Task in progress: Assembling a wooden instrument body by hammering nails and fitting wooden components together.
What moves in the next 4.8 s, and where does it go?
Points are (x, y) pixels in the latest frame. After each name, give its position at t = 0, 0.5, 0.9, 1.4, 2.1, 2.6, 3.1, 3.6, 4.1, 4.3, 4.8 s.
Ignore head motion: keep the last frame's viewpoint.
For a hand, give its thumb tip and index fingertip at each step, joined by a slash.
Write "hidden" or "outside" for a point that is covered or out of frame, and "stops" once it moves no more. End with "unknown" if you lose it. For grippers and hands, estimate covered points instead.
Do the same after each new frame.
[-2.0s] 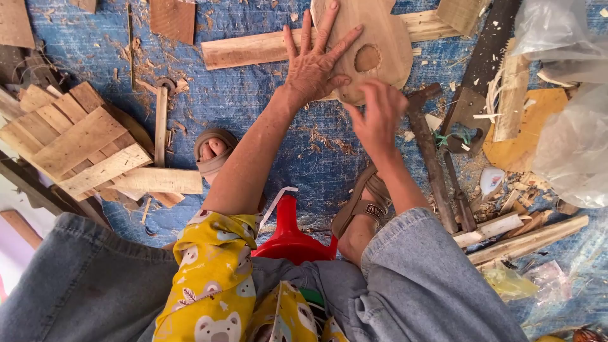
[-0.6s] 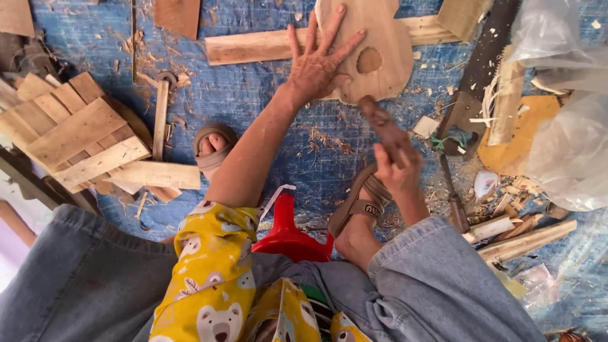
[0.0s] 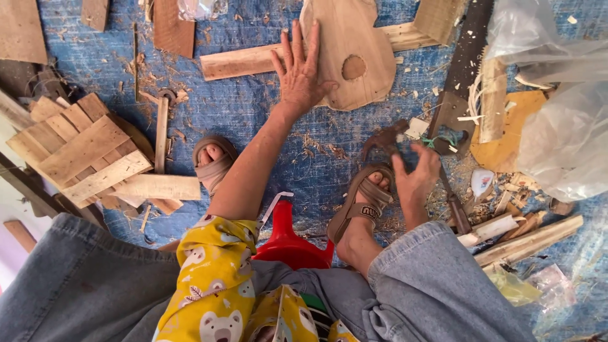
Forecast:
guitar-shaped wooden body with sound hole: (348, 49) (346, 46) (346, 44) (329, 52) (328, 69) stops
claw hammer: (397, 163) (415, 132) (415, 132) (415, 132) (415, 132) (415, 132) (415, 132) (415, 132) (415, 132) (415, 132) (443, 156)
left hand: (340, 86)/(314, 26) (338, 88)/(314, 28) (325, 21)/outside (288, 50)/(276, 49) (346, 125)/(364, 77) (346, 119)/(363, 78) (353, 113)/(361, 79) (347, 113)/(357, 75) (356, 94)/(368, 70) (360, 93)/(369, 70) (358, 93)/(374, 67)
right hand: (395, 153)/(412, 146) (340, 104)/(338, 106) (337, 102)/(338, 103) (348, 110)/(352, 106) (373, 96)/(377, 88) (372, 93)/(378, 85) (376, 91)/(380, 83) (375, 90)/(380, 85) (376, 92)/(382, 83) (401, 130)/(406, 123) (406, 141)/(394, 144)

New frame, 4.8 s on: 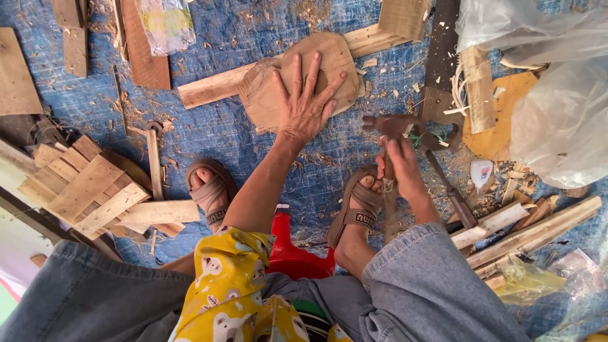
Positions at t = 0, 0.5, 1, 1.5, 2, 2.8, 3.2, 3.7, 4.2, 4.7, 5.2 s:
claw hammer: (390, 171) (388, 141) (385, 153) (374, 150) (377, 187) (387, 173) (378, 166) (382, 169) (363, 157) (316, 153) (342, 140)
left hand: (335, 99)/(345, 72) (332, 97)/(345, 72) (330, 99)/(343, 72) (327, 99)/(341, 73) (338, 125)/(336, 74) (328, 118)/(340, 91) (329, 116)/(341, 90) (337, 113)/(341, 85) (324, 100)/(341, 84) (321, 100)/(342, 83) (317, 101)/(342, 82)
right hand: (390, 141)/(380, 145) (403, 102)/(388, 118) (378, 111)/(373, 125) (401, 106)/(384, 122) (396, 132)/(386, 146) (384, 110)/(371, 124) (378, 107)/(368, 122) (375, 111)/(372, 117) (370, 140)/(377, 127) (374, 126)/(369, 128) (360, 119)/(357, 111)

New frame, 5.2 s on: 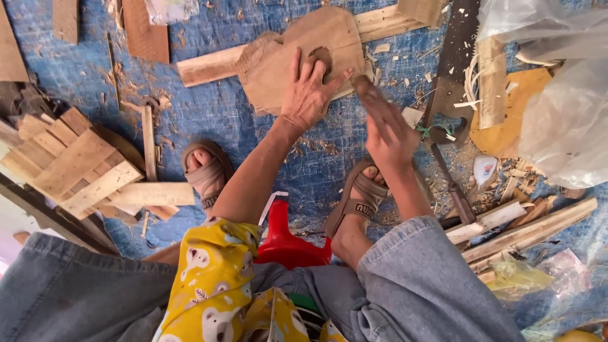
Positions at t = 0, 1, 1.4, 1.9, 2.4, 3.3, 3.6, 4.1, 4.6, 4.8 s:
claw hammer: (384, 119) (380, 115) (409, 124) (401, 125) (377, 107) (376, 110) (370, 109) (381, 112) (403, 145) (403, 154)
left hand: (323, 86)/(352, 67) (323, 84)/(351, 65) (321, 85)/(353, 77) (325, 77)/(347, 56) (319, 78)/(348, 54) (317, 79)/(350, 54) (323, 77)/(350, 56) (317, 81)/(352, 56) (318, 84)/(352, 57) (298, 64)/(317, 51)
right hand: (371, 107)/(368, 98) (363, 111)/(368, 97) (391, 127)/(404, 115) (384, 124)/(394, 115) (363, 107)/(357, 87) (366, 114)/(376, 91) (359, 113)/(357, 94) (371, 118)/(384, 95) (391, 113)/(400, 107) (400, 119)/(413, 118)

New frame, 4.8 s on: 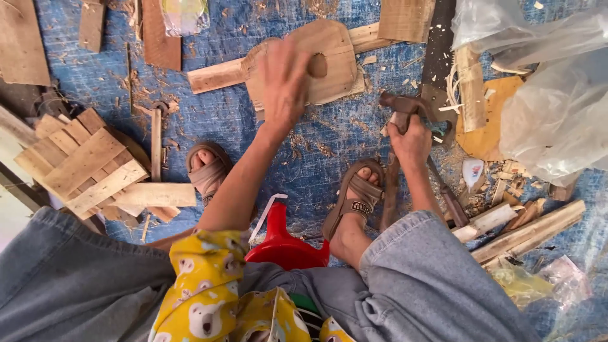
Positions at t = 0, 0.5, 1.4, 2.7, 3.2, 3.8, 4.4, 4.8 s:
guitar-shaped wooden body with sound hole: (300, 66) (303, 59) (302, 59) (387, 130) (378, 133) (350, 107) (382, 138) (371, 159)
claw hammer: (395, 157) (383, 219) stops
left hand: (296, 68)/(312, 54) (277, 76)/(257, 82) (279, 80)/(271, 76) (295, 92)/(303, 85) (287, 92)/(286, 91) (291, 91)/(296, 58) (280, 114)/(331, 100) (254, 140)/(316, 79)
right hand: (391, 123)/(403, 123) (485, 168)/(491, 151) (469, 218)/(463, 177) (581, 174)/(502, 101) (508, 156)/(488, 112) (399, 198)/(413, 138) (433, 183)/(434, 128) (414, 226)/(440, 150)

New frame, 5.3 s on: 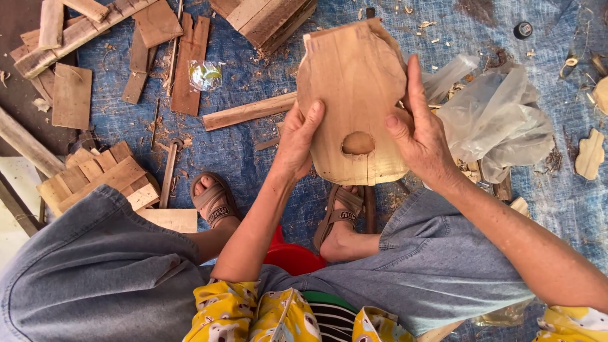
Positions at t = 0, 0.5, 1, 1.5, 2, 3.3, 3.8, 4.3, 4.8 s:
guitar-shaped wooden body with sound hole: (353, 103) (362, 111) (369, 120) (364, 121) (363, 124) (347, 89) (333, 77) (328, 76) (322, 77)
left hand: (319, 105)/(327, 88) (331, 119)/(289, 77) (343, 133)/(305, 93) (334, 119)/(301, 84) (324, 108)/(312, 87) (328, 103)/(320, 88) (311, 97)/(293, 78) (308, 98)/(286, 80) (304, 95)/(286, 82)
right hand: (390, 117)/(417, 60) (401, 125)/(432, 78) (405, 134)/(437, 89) (410, 126)/(426, 87) (395, 112)/(406, 72) (387, 114)/(386, 97) (371, 143)/(367, 125) (367, 141)/(361, 119) (363, 139)/(358, 124)

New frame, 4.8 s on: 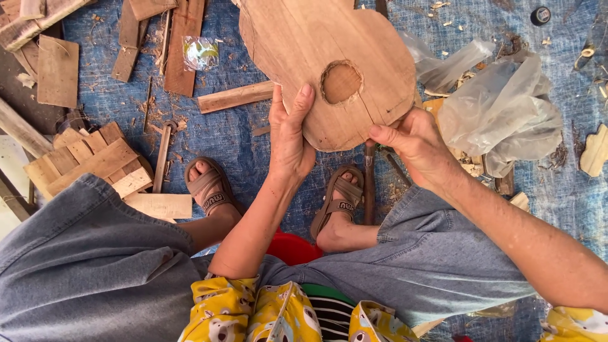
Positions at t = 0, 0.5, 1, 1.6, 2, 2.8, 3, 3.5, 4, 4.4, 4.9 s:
guitar-shaped wooden body with sound hole: (329, 62) (332, 76) (329, 75) (354, 95) (342, 74) (299, 75) (299, 80) (299, 81) (301, 82) stops
short pale wooden slat: (285, 115) (285, 115) (285, 115) (285, 115) (285, 115) (285, 115) (285, 115) (320, 50) (295, 17) stops
left hand: (308, 82)/(290, 66) (311, 86)/(308, 82) (277, 80)/(299, 76) (329, 95)/(338, 101) (328, 97)/(325, 86) (302, 96)/(292, 82) (303, 95)/(292, 87) (272, 105)/(268, 95) (271, 86)/(264, 81) (275, 89)/(265, 81) (276, 92)/(269, 80)
right hand: (369, 132)/(364, 115) (365, 131)/(354, 128) (362, 138)/(353, 134) (381, 108)/(372, 124) (376, 111)/(367, 123) (378, 127)/(370, 130) (366, 125)/(358, 127) (348, 106)/(350, 93) (324, 89)/(331, 65) (312, 81)/(319, 62) (313, 82)/(320, 67)

